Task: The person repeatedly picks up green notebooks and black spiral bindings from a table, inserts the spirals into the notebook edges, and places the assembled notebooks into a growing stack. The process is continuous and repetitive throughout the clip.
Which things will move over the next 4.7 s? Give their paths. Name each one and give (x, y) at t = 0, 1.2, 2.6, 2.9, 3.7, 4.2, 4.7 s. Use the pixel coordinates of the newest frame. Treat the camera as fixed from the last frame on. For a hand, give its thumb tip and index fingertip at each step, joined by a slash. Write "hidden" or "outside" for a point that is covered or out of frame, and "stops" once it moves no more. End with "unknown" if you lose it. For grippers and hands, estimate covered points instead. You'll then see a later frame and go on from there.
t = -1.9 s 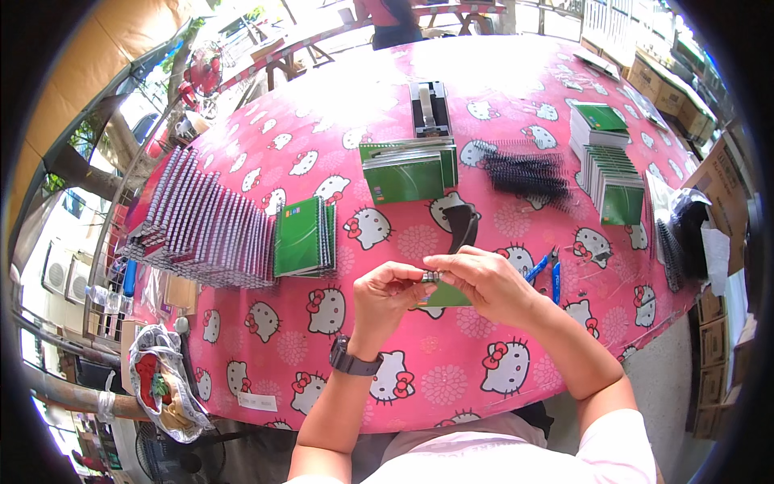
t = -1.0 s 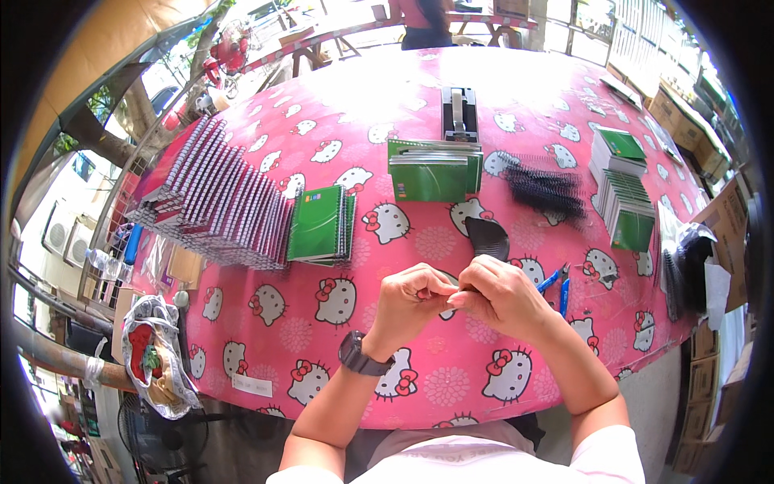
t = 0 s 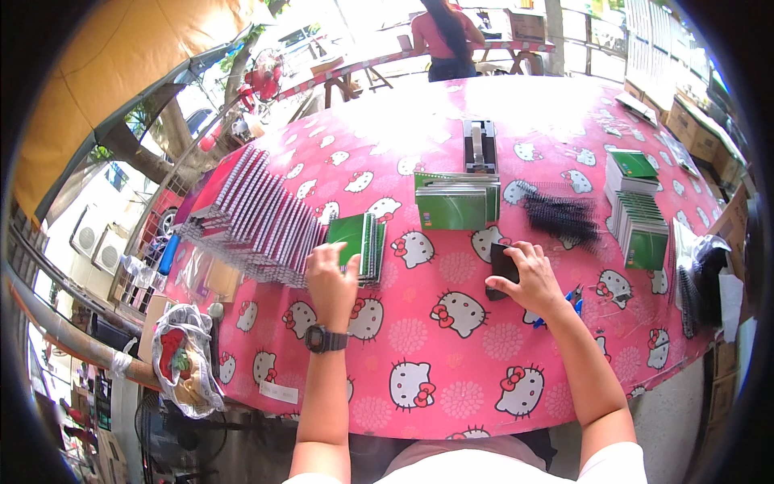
green notebook: (452, 212) (449, 297) (434, 303) (429, 305) (430, 315) (434, 311) (436, 311)
black curved rubber pad: (501, 271) (505, 262) (505, 262) (505, 262) (492, 276) (492, 299) (485, 288)
black spiral coil: hidden hidden (501, 295) (495, 305) (501, 330) (505, 331) (487, 324)
left hand: (355, 255)/(340, 243) (442, 295)/(453, 284) (455, 303)/(452, 294) (468, 316)/(463, 298) (471, 327)/(466, 317) (456, 321)/(446, 310) (447, 313)/(429, 264)
right hand: (492, 280)/(509, 252) (549, 245)/(555, 236) (485, 299)/(481, 290) (479, 305)/(474, 279) (490, 301)/(491, 260) (491, 309)/(481, 299) (486, 295)/(485, 286)

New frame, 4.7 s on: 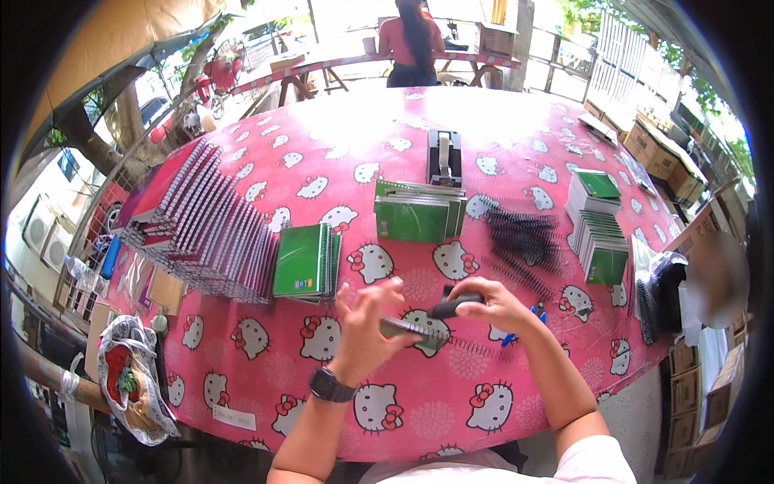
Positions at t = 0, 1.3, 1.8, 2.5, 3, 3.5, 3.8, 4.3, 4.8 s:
green notebook: (405, 332) (431, 341) (426, 346) (432, 342) (429, 335) (419, 326) (423, 326) (440, 336) (442, 332)
black curved rubber pad: (452, 305) (445, 300) (433, 322) (431, 324) (436, 309) (423, 332) (403, 342) (404, 321) (379, 302)
black spiral coil: (457, 342) (447, 335) (457, 340) (459, 344) (455, 330) (413, 308) (420, 310) (451, 329) (455, 323)
left hand: (413, 331)/(396, 282) (419, 338)/(403, 304) (398, 328)/(395, 315) (396, 323)/(395, 310) (399, 322)/(401, 306) (393, 316)/(396, 299) (397, 313)/(400, 301) (403, 317)/(410, 306) (410, 317)/(412, 307)
right hand: (456, 314)/(452, 303) (445, 308)/(452, 292) (463, 323)/(433, 313) (451, 329)/(438, 318) (434, 345)/(440, 302) (437, 364)/(430, 320) (445, 368)/(442, 313) (454, 307)/(448, 299) (442, 311)/(450, 267)

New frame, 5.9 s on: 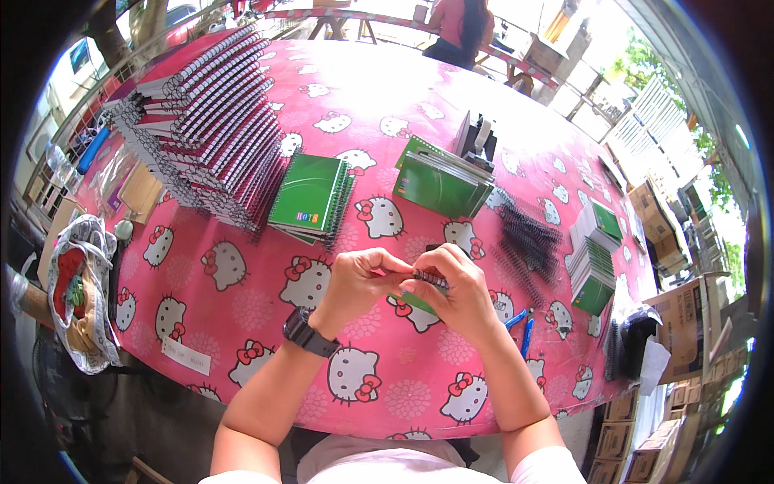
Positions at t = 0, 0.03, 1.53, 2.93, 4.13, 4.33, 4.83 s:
green notebook: (423, 295) (424, 296) (324, 179) (330, 193) (325, 193) stops
black curved rubber pad: (433, 249) (433, 249) (460, 256) (471, 262) stops
black spiral coil: (433, 281) (434, 281) hidden (301, 188) stops
left hand: (403, 277)/(406, 268) (404, 278)/(407, 270) (334, 199)/(324, 144) (282, 195)/(304, 198) (271, 201)/(284, 193) stops
right hand: (405, 284)/(420, 268) (404, 285)/(421, 269) (440, 256)/(457, 228) (335, 225)/(354, 207) (349, 157)/(337, 162) (353, 156)/(340, 159) (330, 201)/(354, 189)

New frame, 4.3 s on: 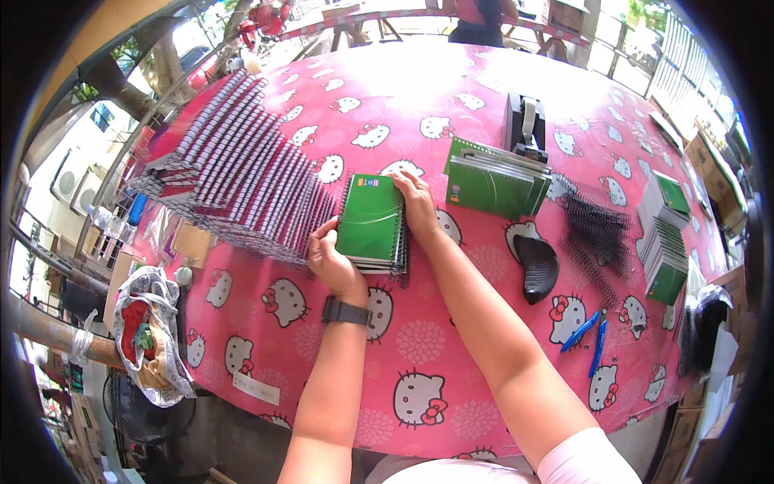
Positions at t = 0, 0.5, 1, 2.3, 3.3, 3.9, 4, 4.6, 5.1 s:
green notebook: (369, 218) (368, 220) (353, 218) (348, 226) stops
green notebook: (489, 190) (489, 190) (489, 190) (489, 190) (486, 190) (487, 198) (485, 189) (448, 294) (476, 322)
black spiral coil: (342, 214) (342, 215) (328, 216) (320, 225) stops
stack of green spiral notebooks: (371, 229) (370, 230) (357, 228) (351, 236) stops
left hand: (327, 233)/(335, 218) (322, 234)/(331, 214) (308, 236)/(312, 219) (341, 270)/(324, 254) (315, 252)/(295, 237) (389, 269)/(380, 244) (393, 269)/(385, 244) (422, 269)/(401, 236) (473, 310)/(492, 286)
right hand: (396, 170)/(385, 174) (380, 223)/(406, 203) (389, 229)/(400, 211) (378, 202)/(362, 191) (489, 184)/(494, 159) (494, 195)/(502, 185) (502, 184)/(509, 174) (472, 275)/(478, 264) (503, 274)/(502, 273)

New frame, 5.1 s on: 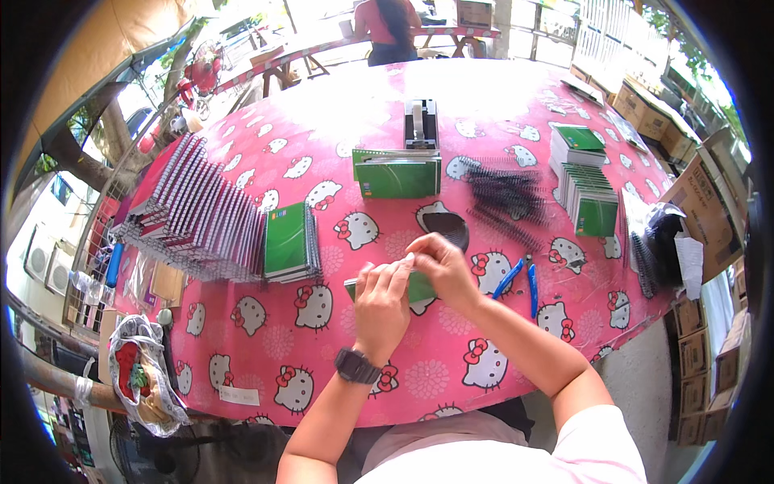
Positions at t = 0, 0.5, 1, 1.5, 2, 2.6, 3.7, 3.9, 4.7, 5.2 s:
green notebook: (393, 287) (395, 273) (388, 277) (388, 277) (381, 287) (390, 288) (399, 277) (404, 270) (425, 276) (429, 280)
black curved rubber pad: (446, 230) (446, 230) (446, 230) (446, 230) (446, 230) (430, 243) (435, 255) (436, 256) (429, 248) (418, 249)
black spiral coil: hidden (503, 213) (462, 248) (456, 260) (440, 275) (444, 280) (439, 275) (418, 265) (427, 266) (430, 271)
left hand: (396, 282)/(402, 256) (403, 272)/(420, 255) (411, 272)/(418, 259) (414, 271)/(418, 265) (433, 279)/(422, 267) (415, 282)/(402, 273) (415, 276)/(383, 228) (410, 272)/(374, 236) (419, 278)/(390, 257) (425, 283)/(395, 261)
right hand: (415, 247)/(416, 248) (478, 216)/(476, 205) (446, 255)/(439, 243) (442, 269)/(437, 258) (439, 262)/(428, 235) (432, 266)/(431, 233) (450, 253)/(435, 252) (448, 255)/(434, 248) (440, 255)/(430, 248) (431, 259)/(422, 246)

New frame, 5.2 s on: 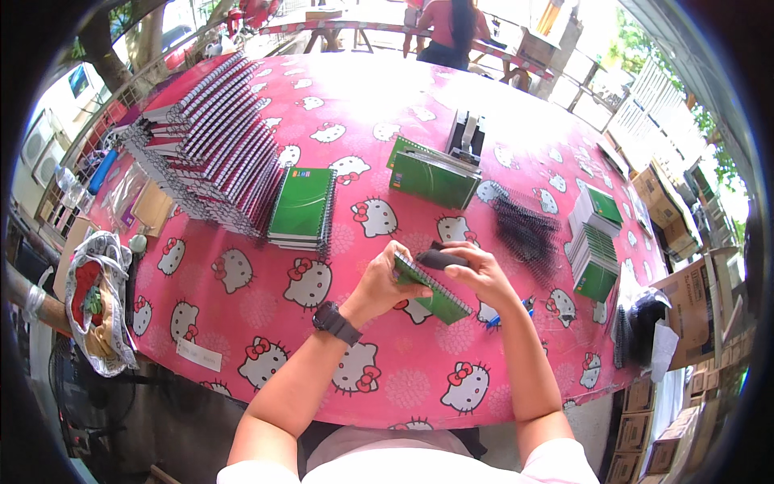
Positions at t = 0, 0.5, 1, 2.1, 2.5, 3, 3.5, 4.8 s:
green notebook: (432, 290) (435, 292) (440, 299) (361, 199) (298, 193) stops
green notebook: (432, 180) (432, 180) (432, 180) (432, 180) (432, 180) (427, 173) (441, 178) (402, 275)
black curved rubber pad: (443, 259) (463, 244) (463, 244) (463, 244) (452, 247) (459, 249) stops
black spiral coil: (434, 282) (441, 272) (449, 277) (365, 171) (326, 199) stops
left hand: (429, 292)/(406, 261) (435, 280)/(422, 258) (428, 279)/(427, 269) (318, 199)/(299, 187) (286, 218)/(273, 205) (297, 225)/(295, 211) (344, 241)/(342, 214) (415, 281)/(440, 263)
right hand: (448, 272)/(438, 256) (430, 280)/(435, 251) (432, 280)/(449, 263) (448, 264)/(472, 215) (449, 274)/(459, 243) (450, 178)/(455, 165) (460, 184)/(467, 174) (493, 248)/(497, 228)

